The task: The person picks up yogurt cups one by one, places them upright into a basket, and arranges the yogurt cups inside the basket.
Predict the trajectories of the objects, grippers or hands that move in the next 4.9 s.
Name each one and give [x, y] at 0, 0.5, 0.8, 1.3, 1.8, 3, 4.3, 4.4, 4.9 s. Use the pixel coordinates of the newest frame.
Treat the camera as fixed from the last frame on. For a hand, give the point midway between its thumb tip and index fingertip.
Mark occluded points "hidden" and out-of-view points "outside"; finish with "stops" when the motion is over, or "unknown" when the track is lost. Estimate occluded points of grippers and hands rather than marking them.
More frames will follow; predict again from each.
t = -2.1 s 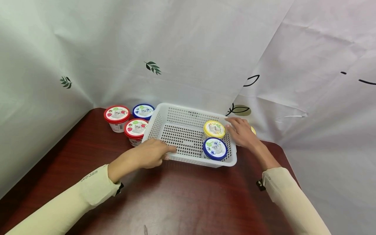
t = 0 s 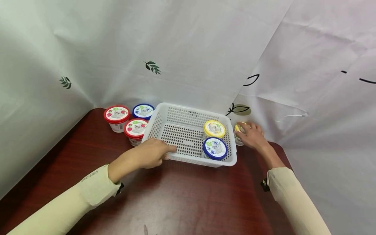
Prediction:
yogurt cup with yellow lid: [243, 133] [243, 133] [242, 134] [242, 135] [243, 135] [245, 131] [244, 122] [243, 121] [239, 119]
right hand: [236, 127] [235, 128] [235, 128] [234, 129] [234, 129] [238, 126] [237, 116] [236, 116] [232, 116]

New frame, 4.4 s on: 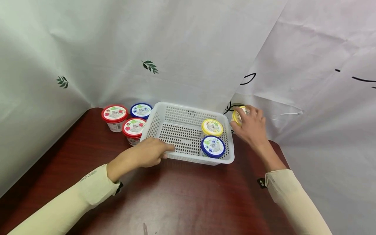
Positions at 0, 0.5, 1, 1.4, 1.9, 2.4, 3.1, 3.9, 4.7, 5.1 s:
yogurt cup with yellow lid: [241, 119] [237, 117] [230, 117] [226, 118] [219, 119] [213, 120] [203, 124] [191, 130] [188, 135] [186, 139]
right hand: [233, 115] [229, 114] [222, 115] [217, 117] [210, 118] [203, 120] [192, 125] [182, 133] [177, 137] [175, 140]

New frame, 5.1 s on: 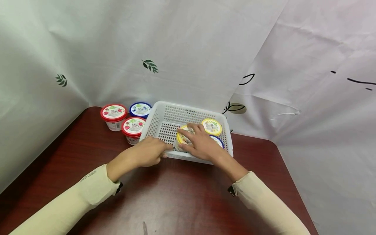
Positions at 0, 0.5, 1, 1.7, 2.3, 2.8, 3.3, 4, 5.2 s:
left hand: [164, 157] [164, 156] [164, 156] [165, 155] [167, 156] [168, 152] [155, 130] [137, 124] [140, 128]
right hand: [175, 139] [174, 139] [175, 140] [175, 138] [179, 136] [190, 145] [200, 151] [211, 161] [210, 161]

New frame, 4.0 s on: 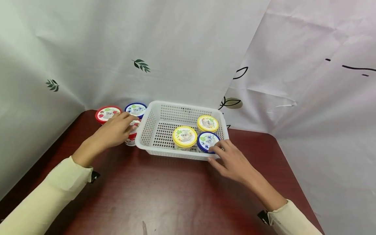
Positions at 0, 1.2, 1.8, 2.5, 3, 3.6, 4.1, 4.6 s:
yogurt cup with red lid: [132, 132] [131, 131] [129, 135] [125, 139] [123, 133] [121, 123] [127, 116] [140, 119]
left hand: [132, 125] [135, 129] [135, 134] [131, 139] [125, 135] [124, 123] [129, 116] [143, 120]

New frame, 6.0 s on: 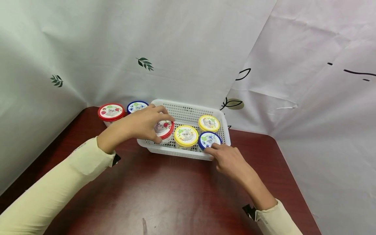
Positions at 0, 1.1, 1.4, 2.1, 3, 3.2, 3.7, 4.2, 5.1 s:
left hand: [164, 133] [166, 137] [165, 138] [167, 137] [167, 132] [166, 129] [156, 118] [141, 111] [128, 113]

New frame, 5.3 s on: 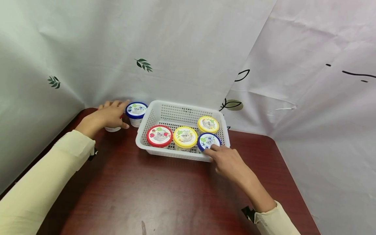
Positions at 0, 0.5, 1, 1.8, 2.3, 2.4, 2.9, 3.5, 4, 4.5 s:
yogurt cup with red lid: [110, 119] [113, 119] [113, 119] [113, 118] [113, 118] [113, 118] [113, 115] [112, 114] [115, 111] [119, 107]
left hand: [123, 114] [117, 113] [116, 114] [115, 114] [114, 114] [115, 114] [114, 109] [113, 105] [117, 102] [122, 99]

